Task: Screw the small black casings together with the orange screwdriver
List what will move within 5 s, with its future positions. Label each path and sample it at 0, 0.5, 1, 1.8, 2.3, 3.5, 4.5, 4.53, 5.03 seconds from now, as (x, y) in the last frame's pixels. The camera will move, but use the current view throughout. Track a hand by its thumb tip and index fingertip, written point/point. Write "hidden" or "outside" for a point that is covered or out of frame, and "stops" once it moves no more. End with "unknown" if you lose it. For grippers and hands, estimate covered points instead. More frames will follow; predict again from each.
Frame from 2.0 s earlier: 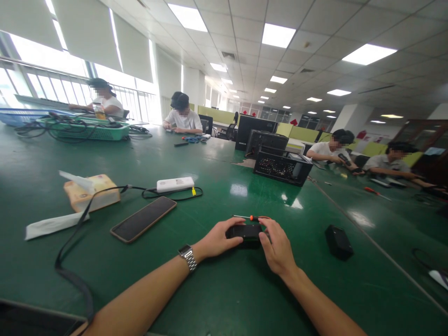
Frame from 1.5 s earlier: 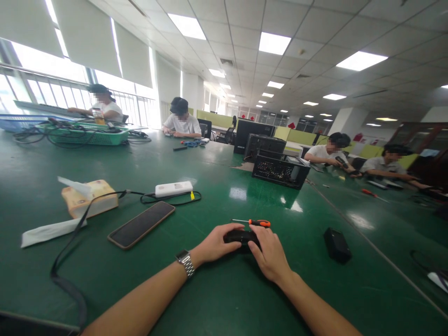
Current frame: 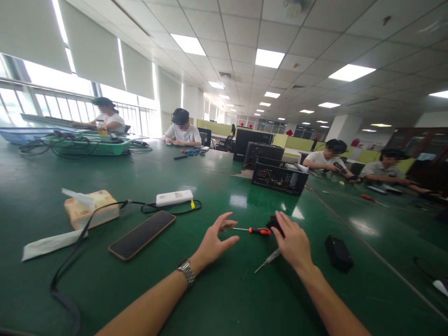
small black casing: (276, 225) (311, 240) (311, 239) (314, 243) (312, 243) (315, 238) stops
small black casing: (339, 254) (339, 254) (339, 254) (339, 254) (339, 254) (277, 236) (235, 249) (235, 250) (229, 236)
orange screwdriver: (255, 231) (255, 231) (255, 231) (255, 231) (255, 231) (255, 231) (273, 221) (279, 224) (293, 246)
left hand: (238, 239)/(233, 214) (236, 240)/(238, 227) (236, 242)/(239, 230) (234, 246)/(239, 237) (230, 236)/(234, 235) (227, 242)/(227, 221) (232, 252)/(234, 239) (232, 252)/(233, 239) (229, 243)/(227, 229)
right hand: (276, 229)/(276, 214) (303, 239)/(310, 226) (304, 239)/(308, 227) (316, 244)/(319, 249) (311, 239)/(320, 248) (285, 249)/(286, 233) (282, 223)/(281, 223) (290, 222)/(287, 222) (292, 221)/(290, 233)

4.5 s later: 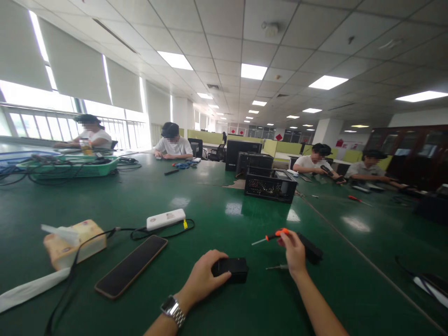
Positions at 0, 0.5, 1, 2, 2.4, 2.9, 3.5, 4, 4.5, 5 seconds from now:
small black casing: (230, 270) (224, 256) (227, 259) (227, 260) (227, 260) (227, 260) (227, 260) (225, 260) (230, 255) (241, 244)
orange screwdriver: (272, 237) (287, 259) (273, 268) (273, 265) (277, 274) (275, 277) (275, 277) (273, 278) (261, 257) (277, 209)
left hand: (228, 272)/(229, 258) (224, 263)/(222, 248) (225, 266)/(223, 247) (214, 238)/(212, 240) (214, 239)/(212, 237) (213, 245)/(208, 250) (212, 247)/(204, 251) (216, 246)/(209, 255) (225, 265)/(229, 250) (240, 253)/(243, 238)
right hand: (282, 234)/(279, 234) (284, 234)/(283, 246) (267, 246)/(268, 261) (263, 245)/(261, 243) (264, 250)/(261, 249) (264, 250)/(267, 263) (263, 254)/(270, 266) (262, 252)/(269, 267) (259, 235)/(262, 248) (276, 202)/(278, 207)

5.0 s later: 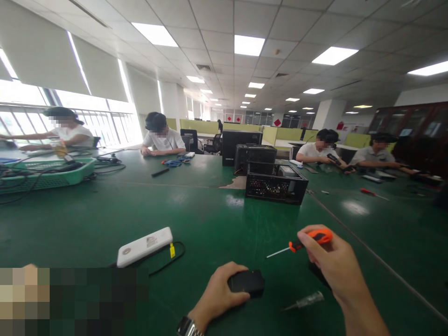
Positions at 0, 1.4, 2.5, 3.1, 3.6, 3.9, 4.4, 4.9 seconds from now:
orange screwdriver: (299, 245) (263, 249) (258, 256) (252, 260) (250, 261) (250, 267) (252, 265) (258, 255)
right hand: (296, 235)/(298, 238) (258, 246)/(268, 256) (262, 247)/(264, 256) (253, 254)/(256, 262) (262, 263)/(255, 256) (254, 266)/(270, 270) (259, 260)/(273, 268) (270, 253)/(267, 253)

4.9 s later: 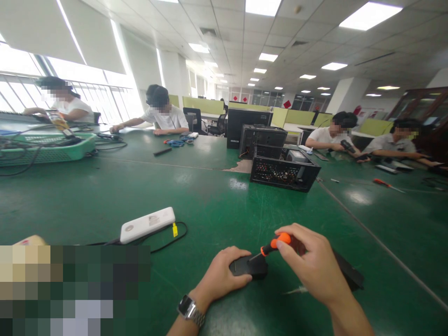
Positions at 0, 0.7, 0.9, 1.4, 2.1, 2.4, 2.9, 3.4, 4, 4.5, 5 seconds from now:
small black casing: (249, 267) (249, 267) (249, 267) (249, 267) (248, 269) (245, 280) (231, 285) (233, 295) (238, 301) (248, 308) (254, 314)
orange screwdriver: (270, 248) (274, 242) (274, 243) (273, 248) (279, 257) stops
clear tester screwdriver: (298, 290) (298, 290) (298, 290) (298, 290) (298, 290) (298, 290) (301, 293) (294, 323) outside outside outside
left hand: (249, 280)/(252, 258) (249, 279)/(252, 258) (249, 279)/(252, 258) (249, 279)/(253, 258) (248, 283)/(250, 260) (243, 296)/(247, 270) (233, 295)/(236, 274) (237, 305)/(240, 283) (241, 313)/(245, 288) (251, 321)/(254, 296) (260, 334)/(259, 300)
right hand: (280, 243)/(276, 242) (282, 238)/(280, 238) (282, 238)/(280, 239) (274, 239)/(294, 254) (292, 266)/(287, 259) (293, 268)/(292, 258) (307, 296)/(303, 298) (297, 304)/(289, 306) (299, 308)/(291, 309) (288, 307)/(285, 310) (280, 317)/(287, 324)

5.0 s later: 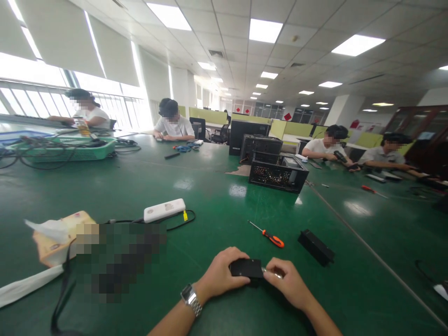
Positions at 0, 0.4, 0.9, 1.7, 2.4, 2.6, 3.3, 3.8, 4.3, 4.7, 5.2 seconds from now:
small black casing: (316, 247) (316, 247) (316, 247) (316, 247) (316, 247) (316, 247) (316, 247) (316, 247) (316, 247) (312, 245) (254, 266)
small black casing: (246, 271) (245, 271) (245, 271) (243, 262) (243, 269) (242, 272) (248, 276) (347, 239) (339, 249) stops
clear tester screwdriver: (271, 273) (266, 269) (267, 268) (257, 268) (275, 273) (278, 265) (279, 270) stops
left hand: (249, 283)/(250, 262) (248, 283)/(249, 261) (248, 283)/(249, 262) (242, 261)/(240, 260) (245, 275)/(244, 258) (245, 283)/(243, 261) (251, 287)/(248, 267) (234, 251)/(236, 248) (234, 250)/(236, 254) (235, 251)/(236, 256) (249, 285)/(248, 251)
right hand: (265, 273)/(270, 280) (270, 265)/(265, 272) (290, 259)/(291, 241) (258, 276)/(254, 263) (284, 258)/(288, 274) (286, 255)/(290, 273) (256, 295)/(253, 261) (345, 243)/(356, 236) (339, 249)/(344, 247) (314, 247)/(317, 239) (261, 276)/(254, 263)

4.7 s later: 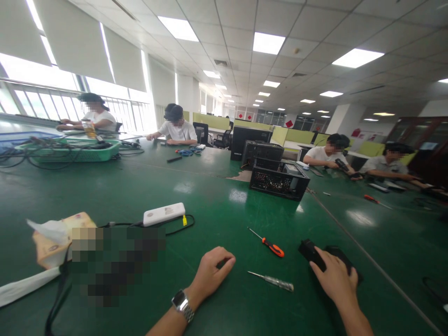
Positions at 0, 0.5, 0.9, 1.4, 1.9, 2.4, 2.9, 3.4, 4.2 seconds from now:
small black casing: (314, 256) (253, 276) (249, 283) (240, 266) (234, 257) (235, 258) (233, 261) (238, 272) (240, 272)
orange screwdriver: (269, 245) (269, 245) (269, 245) (284, 248) (278, 250) (277, 251) (271, 250) (259, 239) (261, 238)
left hand: (233, 259)/(235, 264) (247, 297)/(247, 260) (247, 295)/(247, 269) (236, 275)/(238, 259) (232, 266)/(234, 252) (233, 267)/(235, 252) (232, 269)/(233, 255) (231, 287)/(233, 265) (235, 294)/(234, 266)
right hand: (315, 258)/(318, 250) (260, 287)/(253, 273) (281, 259)/(280, 246) (299, 247)/(292, 245) (297, 254)/(293, 247) (298, 255)/(294, 248) (285, 248)/(280, 244) (265, 233)/(260, 228) (267, 239)/(258, 231)

